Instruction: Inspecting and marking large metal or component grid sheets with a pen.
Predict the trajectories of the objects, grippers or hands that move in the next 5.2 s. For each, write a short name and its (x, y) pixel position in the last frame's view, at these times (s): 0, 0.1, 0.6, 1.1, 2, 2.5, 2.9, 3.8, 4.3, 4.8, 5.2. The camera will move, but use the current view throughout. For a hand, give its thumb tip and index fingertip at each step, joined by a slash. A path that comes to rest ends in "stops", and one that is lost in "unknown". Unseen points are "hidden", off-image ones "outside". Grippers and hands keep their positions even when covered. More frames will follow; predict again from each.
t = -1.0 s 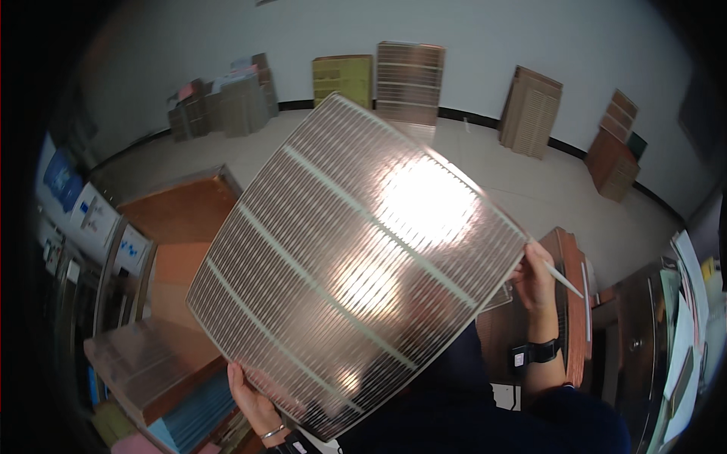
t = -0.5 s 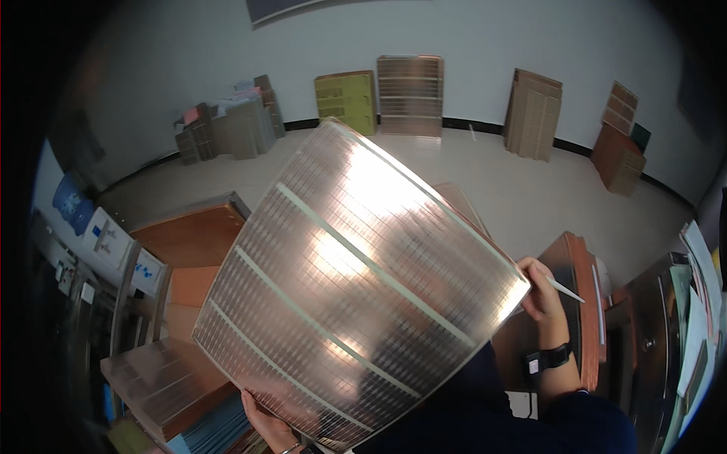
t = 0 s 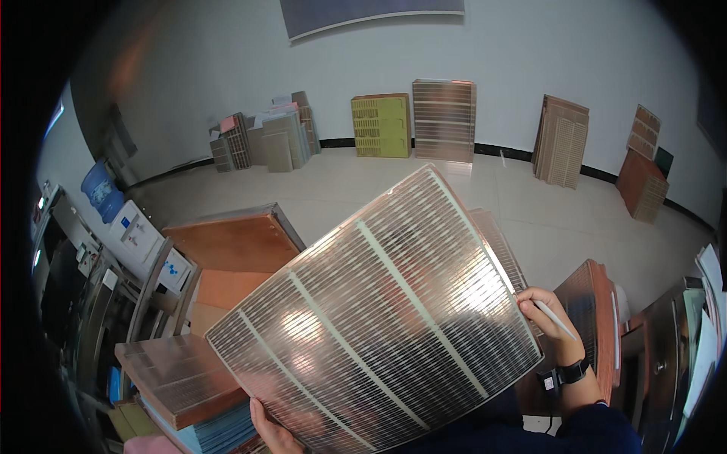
copper grid sheet: (381, 318) (379, 319) (395, 332) (376, 300) (345, 275) (353, 272) (352, 272) (316, 261) (246, 252) (204, 326) (193, 373)
white pen: (553, 318) (552, 319) (556, 300) (558, 282) (527, 300) (517, 314) (514, 330) (509, 324) (382, 254) (248, 338) (346, 303)
left hand: (251, 400)/(260, 387) (244, 397)/(255, 384) (201, 370)/(206, 361) (255, 353)/(267, 341) (306, 382)/(312, 368) (299, 380)/(307, 373) (289, 383)/(295, 374) (290, 394)/(308, 402) (306, 387)/(308, 368) (284, 365)/(283, 352) (265, 381)/(274, 363)
right hand: (520, 305)/(514, 306) (519, 304)/(512, 300) (558, 242)/(548, 237) (525, 262)/(510, 267) (490, 278)/(481, 270) (485, 295)/(476, 282) (476, 310)/(465, 293) (481, 314)/(470, 304) (345, 245)/(343, 244) (222, 338)/(213, 321) (316, 301)/(306, 282)

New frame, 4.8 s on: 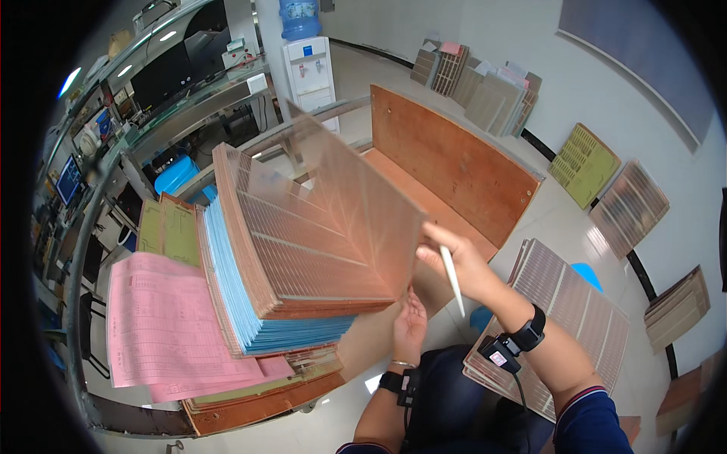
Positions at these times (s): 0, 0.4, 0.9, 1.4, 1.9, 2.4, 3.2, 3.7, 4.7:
copper grid sheet: (358, 204) (302, 238) stops
copper grid sheet: (557, 318) (557, 318) (563, 341) (574, 351) (613, 334) (608, 296) (547, 305) (569, 312) (616, 325)
white pen: (452, 278) (566, 324) (581, 429) (594, 428) (618, 441) (588, 409) (621, 395) (620, 404) (616, 407)
left hand: (403, 302)/(410, 289) (374, 303)/(388, 289) (466, 331)/(470, 335) (490, 328)/(491, 341) (483, 300)/(482, 305) (543, 371)/(545, 347) (435, 343)/(451, 335) (434, 338)/(443, 333) (421, 331)/(428, 327)
right hand: (420, 254)/(416, 225) (542, 299)/(539, 274) (593, 419)/(603, 409) (601, 418)/(607, 410) (622, 412)/(618, 405) (593, 374)/(590, 359) (616, 367)/(612, 353) (618, 373)/(617, 359) (616, 381)/(615, 368)

